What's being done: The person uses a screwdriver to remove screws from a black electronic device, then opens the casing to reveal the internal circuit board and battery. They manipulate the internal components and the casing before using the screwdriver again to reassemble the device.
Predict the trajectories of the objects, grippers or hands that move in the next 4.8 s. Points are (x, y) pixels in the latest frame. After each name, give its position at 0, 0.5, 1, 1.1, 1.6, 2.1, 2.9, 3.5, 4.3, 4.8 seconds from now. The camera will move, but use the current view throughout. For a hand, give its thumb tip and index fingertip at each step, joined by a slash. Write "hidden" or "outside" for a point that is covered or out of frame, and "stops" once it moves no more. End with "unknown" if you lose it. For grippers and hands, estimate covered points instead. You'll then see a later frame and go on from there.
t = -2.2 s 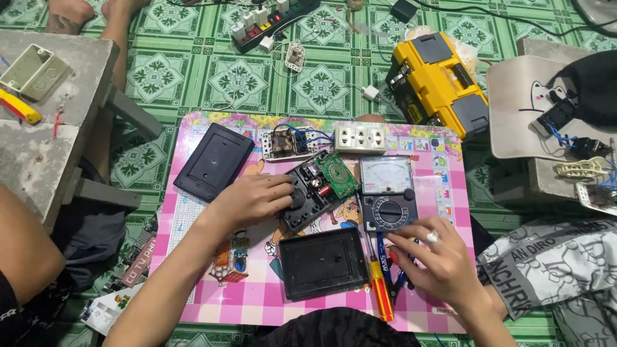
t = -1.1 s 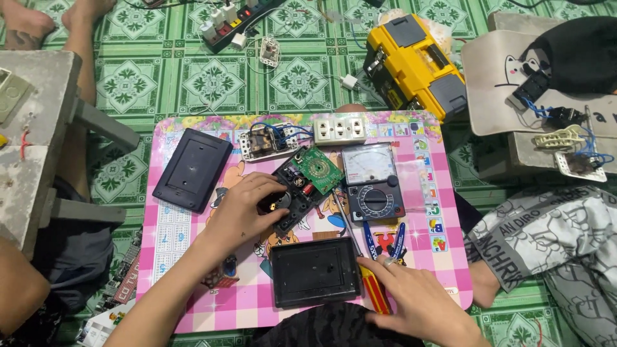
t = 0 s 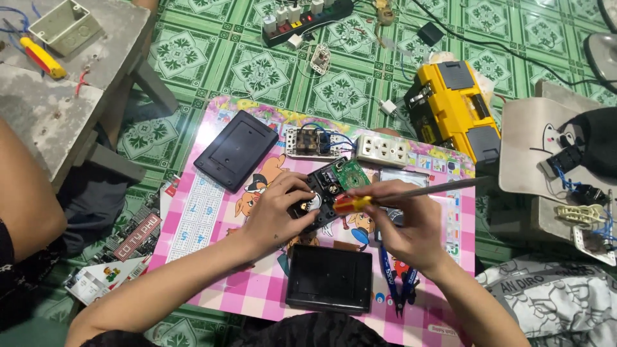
red and yellow screwdriver: (395, 197) (343, 191) (341, 186) (329, 191) (343, 186) (348, 185) (351, 182) (322, 189) (361, 180) (347, 177)
green circuit board: (353, 177) (351, 177) (356, 196) (349, 174) (358, 199) hidden hidden hidden hidden hidden
left hand: (318, 211)/(316, 196) (317, 212)/(313, 190) (313, 211)/(311, 187) (314, 212)/(312, 187) (312, 214)/(311, 185) (314, 214)/(312, 184) (317, 213)/(313, 183) (313, 215)/(312, 184) (316, 212)/(310, 169) (314, 214)/(309, 172)
right hand: (364, 204)/(368, 194) (324, 192)/(326, 191) (323, 187)/(325, 188) (311, 192)/(312, 193) (327, 183)/(318, 186) (330, 184)/(330, 185) (326, 181)/(320, 185) (316, 186)/(311, 183) (338, 179)/(338, 183) (324, 176)/(311, 180)

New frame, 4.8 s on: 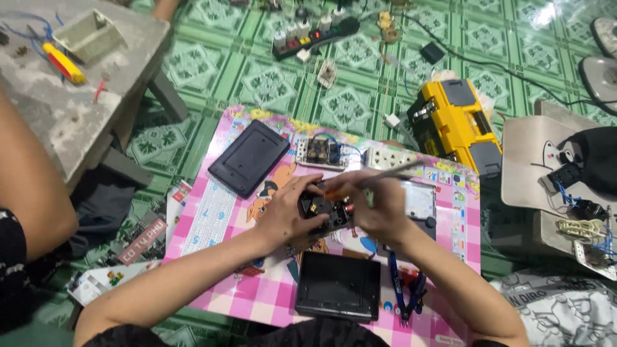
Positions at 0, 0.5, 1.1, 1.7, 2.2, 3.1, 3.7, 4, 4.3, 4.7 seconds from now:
red and yellow screwdriver: (364, 183) (350, 188) (351, 185) (349, 184) (428, 222) (435, 209) (399, 196) (338, 191) (331, 190) (338, 180)
left hand: (325, 220)/(322, 179) (327, 219)/(324, 180) (327, 222)/(322, 181) (325, 218)/(322, 181) (328, 213)/(325, 201) (318, 192)/(319, 192) (314, 218)/(322, 188) (311, 235)/(327, 181) (309, 235)/(324, 176) (309, 235)/(322, 174)
right hand: (340, 182)/(327, 186) (339, 185)/(330, 189) (338, 181)/(328, 188) (335, 185)/(331, 186) (416, 224)/(409, 219) (426, 210)/(422, 207) (379, 196)/(378, 192) (328, 190)/(331, 185) (322, 190)/(321, 189) (326, 182)/(323, 185)

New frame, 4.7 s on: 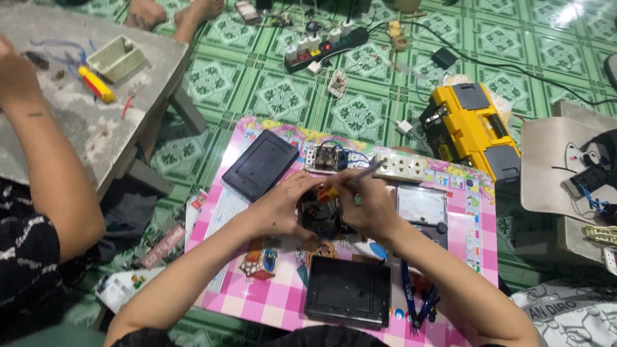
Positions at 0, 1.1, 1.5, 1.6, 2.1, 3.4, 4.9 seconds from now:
red and yellow screwdriver: (343, 184) (332, 196) (428, 212) (447, 231) (470, 242) (424, 233) (388, 269)
opened black multimeter body with batteries: (324, 212) (324, 216) (333, 210) (335, 211) (342, 210) (332, 225) (389, 193)
green circuit board: hidden hidden (370, 204) (372, 208) (373, 209) (362, 223) (361, 166)
left hand: (317, 239)/(329, 179) (314, 241)/(329, 180) (323, 239)/(329, 196) (329, 221)/(331, 201) (330, 223)/(329, 205) (331, 259)/(324, 222) (367, 217)/(366, 179)
right hand: (332, 186)/(328, 190) (326, 196)/(318, 192) (410, 209)/(396, 209) (433, 230)/(428, 224) (465, 241)/(463, 239) (427, 242)/(418, 235) (400, 218)/(410, 209)

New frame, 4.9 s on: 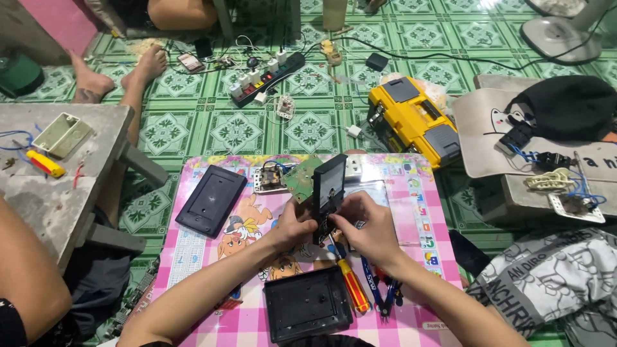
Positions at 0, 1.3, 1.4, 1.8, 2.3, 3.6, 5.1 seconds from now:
opened black multimeter body with batteries: (328, 198) (330, 202) (330, 202) (331, 202) (330, 202) (378, 190) (390, 190)
green circuit board: (303, 179) (303, 184) (303, 184) (304, 186) (303, 185) (343, 198) (361, 192)
left hand: (316, 225)/(313, 190) (328, 242)/(319, 193) (329, 243)/(320, 193) (330, 248)/(320, 194) (318, 236)/(312, 196) (341, 234)/(351, 168) (368, 229)/(378, 151)
right hand: (334, 217)/(340, 207) (335, 223)/(338, 228) (335, 219)/(338, 230) (337, 216)/(339, 237) (335, 230)/(336, 225) (371, 215)/(375, 171) (361, 226)/(373, 188)

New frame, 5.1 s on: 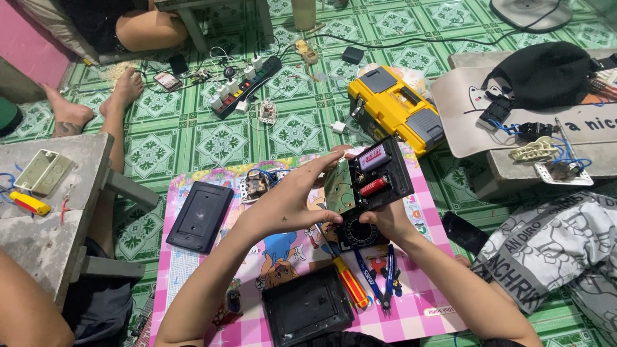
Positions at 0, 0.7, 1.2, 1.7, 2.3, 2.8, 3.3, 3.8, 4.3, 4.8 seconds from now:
opened black multimeter body with batteries: (372, 180) (377, 185) (379, 178) (378, 202) (374, 216) (357, 228) (363, 241) (367, 240) (372, 235) (374, 236)
green circuit board: (338, 187) (342, 190) (347, 183) (343, 193) (340, 201) (338, 205) (330, 222) (335, 220) (340, 210) (341, 212)
left hand: (350, 222)/(349, 144) (343, 224)/(347, 166) (346, 219)/(347, 173) (336, 217)/(350, 167) (335, 214)/(357, 179) (339, 205)/(340, 195) (339, 230)/(349, 186) (342, 215)/(332, 194) (358, 232)/(348, 181) (354, 235)/(352, 183)
right hand: (347, 220)/(356, 180) (348, 229)/(360, 197) (354, 210)/(364, 175) (345, 226)/(374, 157) (340, 235)/(387, 188) (356, 231)/(367, 236) (363, 239)/(371, 241) (365, 234)/(377, 244) stops

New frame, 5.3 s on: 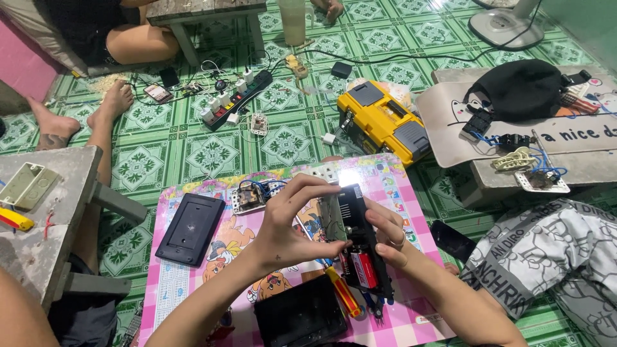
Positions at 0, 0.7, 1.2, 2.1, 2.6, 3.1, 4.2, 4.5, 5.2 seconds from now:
opened black multimeter body with batteries: (365, 242) (363, 242) (361, 241) (364, 243) (340, 253) (333, 255) (370, 209) (370, 210) (344, 182)
green circuit board: (333, 218) (333, 219) (332, 218) (333, 219) (332, 226) (329, 228) (339, 192) (338, 201) (323, 185)
left hand: (345, 239)/(341, 188) (348, 240)/(343, 191) (346, 237)/(341, 187) (348, 238)/(339, 190) (335, 248)/(340, 197) (332, 253)/(340, 204) (313, 193)/(315, 171) (314, 195)/(315, 167) (304, 176)/(309, 161)
right hand: (360, 244)/(375, 254) (353, 242)/(373, 254) (359, 244)/(371, 252) (354, 241)/(370, 252) (338, 245)/(342, 271) (344, 244)/(333, 269) (367, 223)/(364, 196) (358, 220)/(357, 191) (351, 219)/(350, 191)

